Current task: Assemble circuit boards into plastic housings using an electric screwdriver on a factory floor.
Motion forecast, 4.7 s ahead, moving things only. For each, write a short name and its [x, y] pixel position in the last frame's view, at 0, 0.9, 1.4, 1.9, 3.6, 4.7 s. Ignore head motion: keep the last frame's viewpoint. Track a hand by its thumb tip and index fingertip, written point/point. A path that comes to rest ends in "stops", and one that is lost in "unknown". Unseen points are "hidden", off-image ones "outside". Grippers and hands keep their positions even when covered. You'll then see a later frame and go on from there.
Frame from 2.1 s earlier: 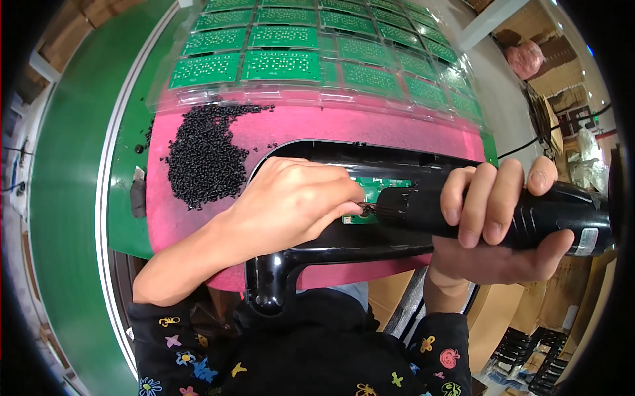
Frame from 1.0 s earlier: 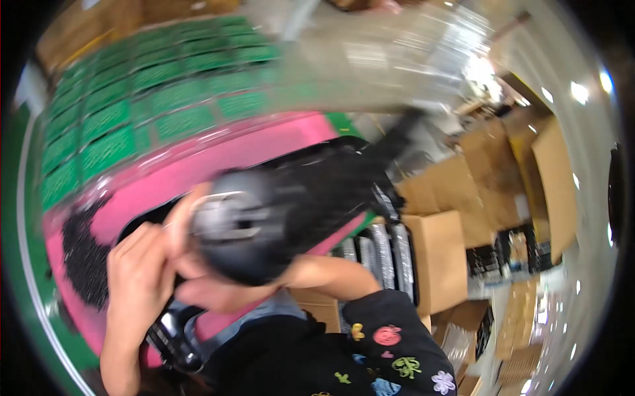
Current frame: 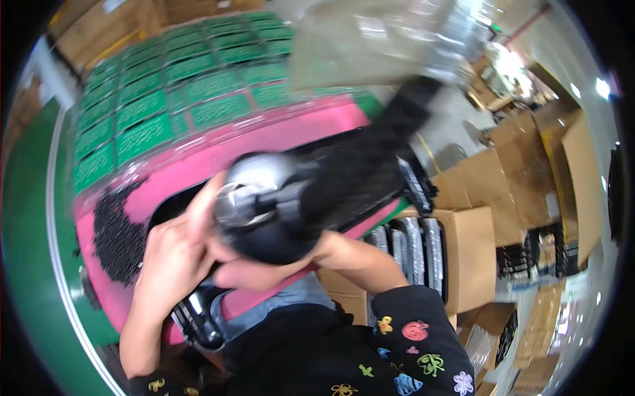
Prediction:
black electric screwdriver: [263, 210] [331, 200] [372, 163] [365, 160] [316, 116] [316, 116]
left hand: [216, 245]/[218, 221] [234, 244]/[224, 233] [233, 248]/[228, 214] [225, 244]/[223, 212] unknown
right hand: [219, 280]/[197, 223] [389, 243]/[299, 171] [381, 161]/[338, 140] [336, 175]/[310, 148] [365, 260]/[381, 249] [418, 246]/[422, 259]

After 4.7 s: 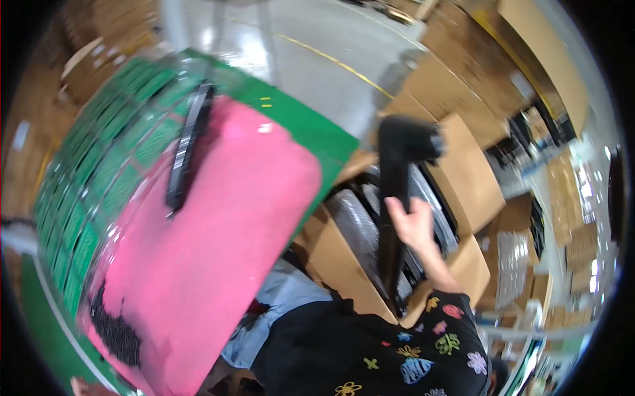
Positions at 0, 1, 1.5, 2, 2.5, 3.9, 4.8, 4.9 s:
black electric screwdriver: [189, 147] [189, 147] [189, 147] [189, 147] [189, 147] [189, 147] [214, 128] [202, 128]
black plastic housing: [397, 208] [209, 268] [208, 278] stops
green circuit board: hidden [105, 174] [76, 233] [137, 290] [186, 297] [178, 285] [171, 295] [171, 295]
right hand: [389, 203]/[401, 214] [113, 178]/[104, 159] [102, 202]/[79, 202] [179, 237]/[163, 227] [251, 285]/[208, 248] [238, 263]/[198, 235] [209, 83]/[210, 68] [191, 88]/[197, 65]

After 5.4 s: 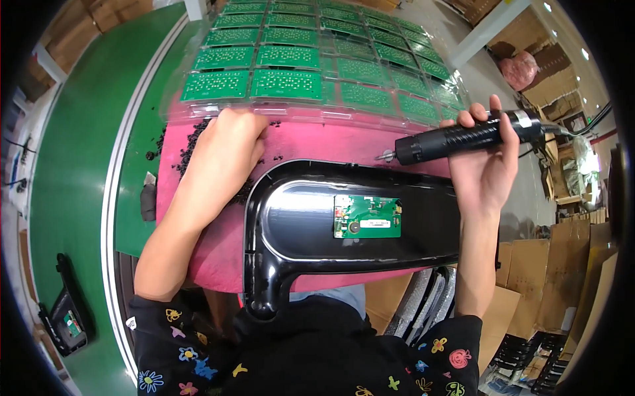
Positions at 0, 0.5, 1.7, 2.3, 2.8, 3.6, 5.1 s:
black electric screwdriver: [466, 138] [451, 193] [455, 235] [479, 221] [476, 206] [463, 198] [432, 206]
left hand: [254, 145]/[260, 135] [343, 189]/[350, 175] [345, 217]/[353, 207] [338, 211]/[336, 203] [333, 236]/[328, 226] [332, 231]/[329, 222] [332, 204]/[325, 196]
right hand: [505, 120]/[490, 95] [535, 192]/[517, 125] [522, 288]/[539, 230] [523, 234]/[510, 193] [492, 201]/[486, 175] [475, 194]/[466, 168] [459, 207]/[443, 172]

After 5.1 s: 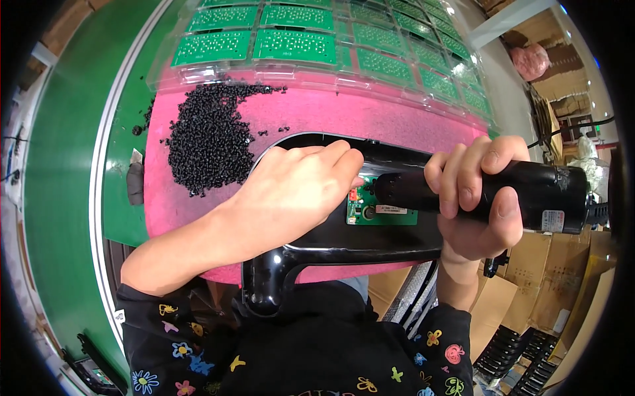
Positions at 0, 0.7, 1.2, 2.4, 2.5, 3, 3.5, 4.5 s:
black electric screwdriver: [481, 194] [476, 169] [503, 219] [507, 205] [504, 202] [503, 196] [498, 216] [484, 214]
left hand: [348, 182]/[340, 173] [348, 189]/[339, 176] [365, 208]/[365, 192] [365, 173]/[344, 172] [364, 172]/[347, 169] [357, 175]/[357, 168] [367, 191]/[373, 178] [355, 156]/[364, 132]
right hand: [515, 199]/[492, 155] [452, 178]/[458, 140] [580, 256]/[569, 210] [541, 197]/[524, 171] [537, 191]/[519, 166] [528, 193]/[509, 163] [575, 260]/[571, 200] [525, 233]/[504, 180]

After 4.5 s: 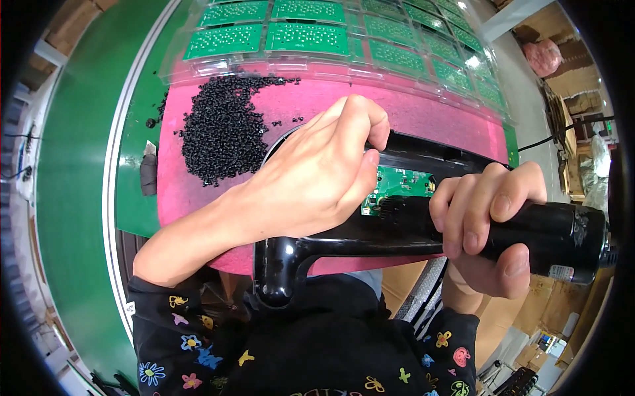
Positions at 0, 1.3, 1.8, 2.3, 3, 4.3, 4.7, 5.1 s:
black electric screwdriver: [491, 228] [479, 114] stops
black plastic housing: [387, 208] [421, 210] hidden hidden [84, 102] hidden [26, 282] [26, 282]
green circuit board: [397, 190] [394, 222] hidden hidden hidden hidden hidden hidden
black plastic housing: hidden hidden hidden hidden hidden [437, 278] [459, 315] [498, 284]
left hand: [359, 158]/[368, 135] [324, 167]/[316, 156] unknown
right hand: [521, 260]/[508, 197] [540, 246]/[564, 246] [431, 278]/[449, 285] [408, 278]/[428, 281] [389, 269]/[397, 264] [429, 298]/[448, 290] [477, 340]/[494, 327] [526, 291]/[540, 272]

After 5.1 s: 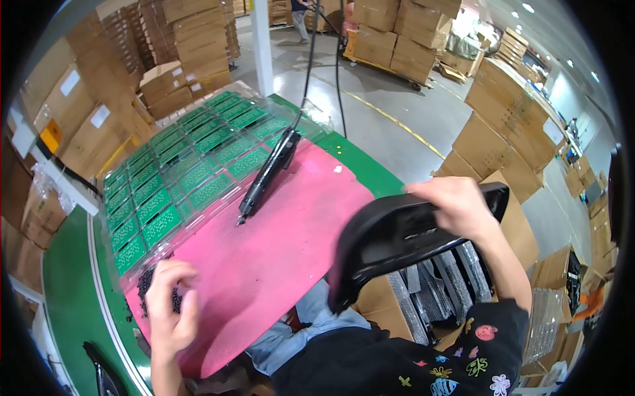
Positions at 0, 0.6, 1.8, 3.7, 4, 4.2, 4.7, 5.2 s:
black electric screwdriver: [269, 173] [269, 173] [269, 173] [269, 173] [269, 173] [269, 173] [269, 173] [278, 156]
black plastic housing: [412, 233] [276, 266] stops
green circuit board: hidden hidden [211, 239] [246, 265] [245, 264] [245, 265] [237, 269] [237, 269]
left hand: [197, 293]/[193, 273] [222, 263]/[213, 258] [203, 264]/[180, 226] [244, 299]/[225, 271] [244, 298]/[225, 270] [244, 299]/[225, 271] [212, 272]/[194, 257] [161, 282]/[158, 276]
right hand: [435, 209]/[415, 191] [247, 143]/[241, 134] [232, 225]/[212, 223] [294, 260]/[271, 234] [293, 259]/[269, 234] [292, 259]/[269, 235] [296, 220]/[283, 177] [269, 137]/[272, 110]

